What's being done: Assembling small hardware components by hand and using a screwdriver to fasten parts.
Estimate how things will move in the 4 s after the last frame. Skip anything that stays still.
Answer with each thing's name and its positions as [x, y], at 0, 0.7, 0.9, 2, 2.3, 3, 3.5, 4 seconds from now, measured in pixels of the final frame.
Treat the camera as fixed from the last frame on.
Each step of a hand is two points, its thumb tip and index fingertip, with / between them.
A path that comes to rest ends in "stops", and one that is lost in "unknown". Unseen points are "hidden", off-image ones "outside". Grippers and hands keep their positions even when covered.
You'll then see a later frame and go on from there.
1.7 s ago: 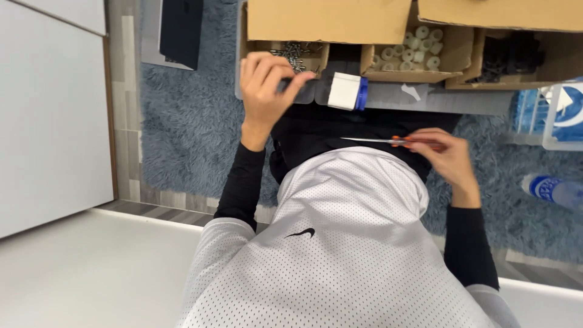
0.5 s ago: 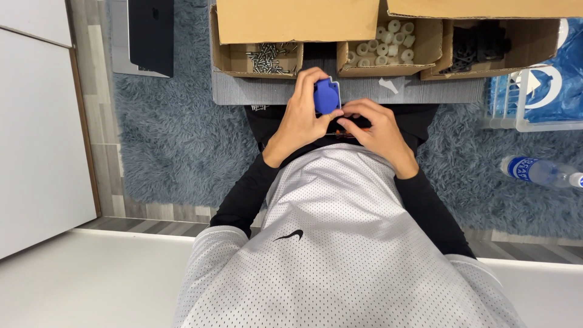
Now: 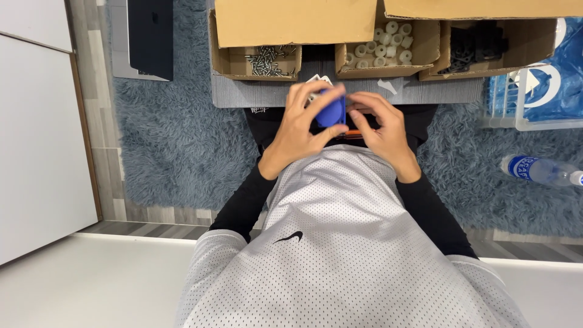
orange-handled screwdriver: [346, 133] [346, 133] [346, 133] [369, 134] [353, 137] [374, 128] [386, 125] [371, 130]
blue socket with flip lid: [332, 108] [344, 124] [310, 111] [301, 112] [293, 110] [298, 117] [304, 121] [304, 118]
left hand: [351, 132]/[342, 86] [356, 145]/[348, 116] [329, 133]/[308, 100] [273, 105]/[295, 96] [268, 99]/[290, 95] [285, 102]/[302, 105] [294, 94]/[312, 108] [298, 98]/[311, 109]
right hand: [353, 110]/[350, 97] [375, 112]/[379, 112] [460, 87]/[469, 83] [328, 143]/[327, 141] [354, 141]/[344, 138] [365, 121]/[339, 119] [366, 122]/[341, 118] [356, 126]/[335, 122]

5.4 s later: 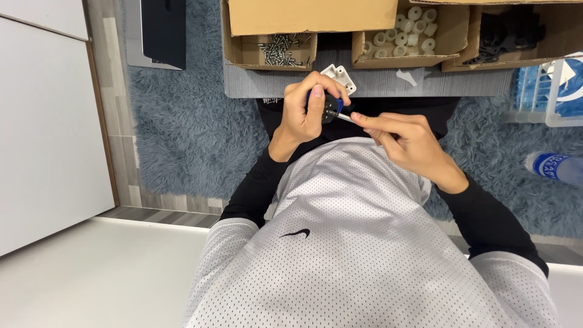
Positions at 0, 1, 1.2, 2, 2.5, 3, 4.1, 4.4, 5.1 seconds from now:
orange-handled screwdriver: [383, 129] [408, 124] [388, 133] [393, 107] [393, 116] [415, 116] [419, 121] [423, 100] [405, 119]
blue socket with flip lid: [330, 107] [331, 105] [332, 107] [344, 87] [365, 101] [361, 115] [363, 113] [366, 117] [380, 104]
left hand: [321, 85]/[338, 100] [320, 79]/[339, 96] [320, 84]/[337, 99] [365, 103]/[360, 67] [362, 96]/[369, 82] [338, 90]/[363, 111] [348, 95]/[371, 108] [348, 98]/[365, 120] [370, 107]/[382, 89]
right hand: [371, 125]/[353, 119] [383, 120]/[356, 116] [372, 128]/[351, 125] [362, 114]/[378, 80] [353, 109]/[372, 77] [390, 119]/[379, 101] [381, 126]/[383, 97] [414, 99]/[390, 90] [362, 123]/[389, 77]

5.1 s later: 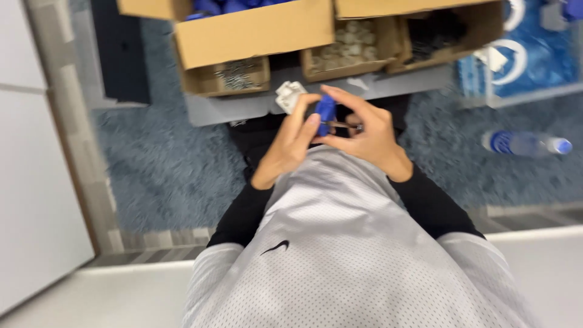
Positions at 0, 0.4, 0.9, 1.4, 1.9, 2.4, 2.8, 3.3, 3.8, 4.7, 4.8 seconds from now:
orange-handled screwdriver: [346, 126] [364, 118] [364, 122] [348, 139] [348, 141] [351, 143] [361, 143] stops
blue socket with flip lid: [324, 115] [321, 113] [321, 111] [276, 103] [244, 74] [243, 35] outside outside stops
clear water bottle with blue label: [524, 144] [524, 144] [524, 144] [524, 144] [524, 144] [524, 144] [535, 142] [529, 149] [425, 124] [330, 192] [326, 193]
white and blue bottle cap: [561, 146] [561, 146] hidden hidden hidden hidden [576, 141] [559, 148] [472, 130] [359, 199] [357, 199]
left hand: [317, 119]/[326, 99] [339, 128]/[325, 91] [328, 125]/[322, 89] [291, 115]/[275, 88] [201, 58]/[222, 57] [249, 60]/[224, 15] [265, 9]/outside [319, 60]/[316, 43] [410, 155]/[413, 96] [318, 214]/[339, 182] [316, 217]/[335, 186]
right hand: [315, 134]/[328, 89] [345, 111]/[343, 90] [336, 110]/[333, 99] [334, 141]/[328, 137] [333, 141]/[335, 136] [345, 147]/[346, 138] [560, 127]/outside [544, 143]/[564, 151] [437, 132]/[464, 124] [400, 192]/[359, 211] [396, 208]/[347, 223]

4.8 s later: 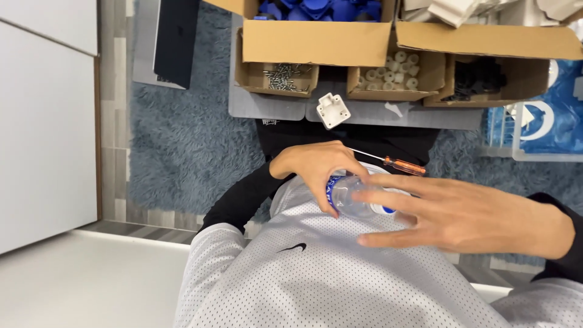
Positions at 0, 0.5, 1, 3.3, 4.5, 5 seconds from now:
white and blue bottle cap: [386, 204] [392, 202] [484, 184] hidden hidden hidden
left hand: [333, 217]/[359, 192] [333, 216]/[358, 187] [365, 182]/[389, 124] unknown
right hand: [417, 226]/[368, 227] [422, 223]/[384, 218] [459, 195]/[473, 204] unknown

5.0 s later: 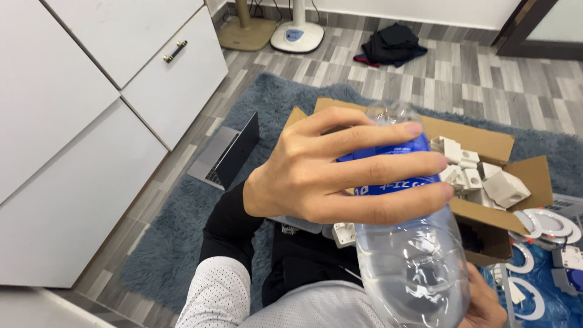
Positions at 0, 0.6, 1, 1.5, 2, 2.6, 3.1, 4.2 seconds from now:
white plastic socket housing: [344, 234] [344, 234] [344, 234] [344, 234] [344, 234] [344, 234] [392, 243] [419, 251]
clear water bottle with blue label: [407, 219] [368, 301] [335, 303] [323, 309] [313, 300] [306, 297] [259, 272] [269, 255]
white and blue bottle cap: hidden outside [364, 308] [350, 313] [336, 301] [328, 295] [248, 262] hidden
left hand: [428, 190]/[443, 195] [351, 308]/[374, 263] [331, 324]/[341, 280] outside/[327, 290] [310, 323]/[319, 282] [304, 316]/[309, 281] [265, 294]/[264, 263] [261, 251]/[249, 233]
right hand: [430, 303]/[437, 278] outside [374, 308]/[359, 302] [344, 324]/[355, 309] [341, 309]/[334, 290] [323, 301]/[329, 286] [342, 275]/[349, 260] [379, 309]/[396, 273]

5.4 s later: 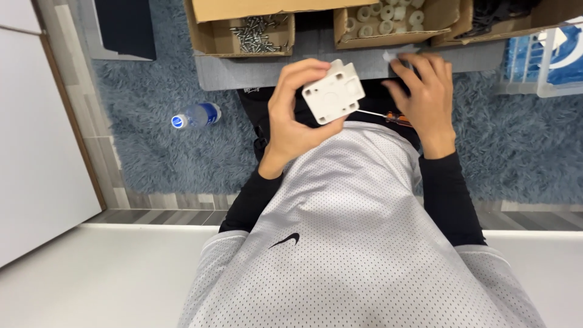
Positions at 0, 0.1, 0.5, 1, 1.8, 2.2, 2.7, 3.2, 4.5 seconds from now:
white plastic socket housing: [332, 93] [335, 94] [340, 99] [343, 106] [338, 115] [337, 118] [340, 120] stops
small translucent white plastic piece: [390, 57] [390, 76] [401, 94] [363, 113] [367, 125] [358, 129] [351, 132] stops
left hand: [345, 117]/[324, 74] [347, 117]/[328, 76] [352, 122]/[336, 79] [355, 125]/[339, 84] [350, 143]/[340, 82] [348, 147]/[341, 84] [352, 149]/[345, 88] stops
right hand: [387, 78]/[394, 65] [394, 78]/[394, 77] [399, 96]/[405, 89] [365, 119]/[371, 109] [372, 124]/[378, 117] [364, 133]/[369, 124] [358, 131]/[359, 124] [355, 135]/[356, 127] [355, 136]/[357, 128]

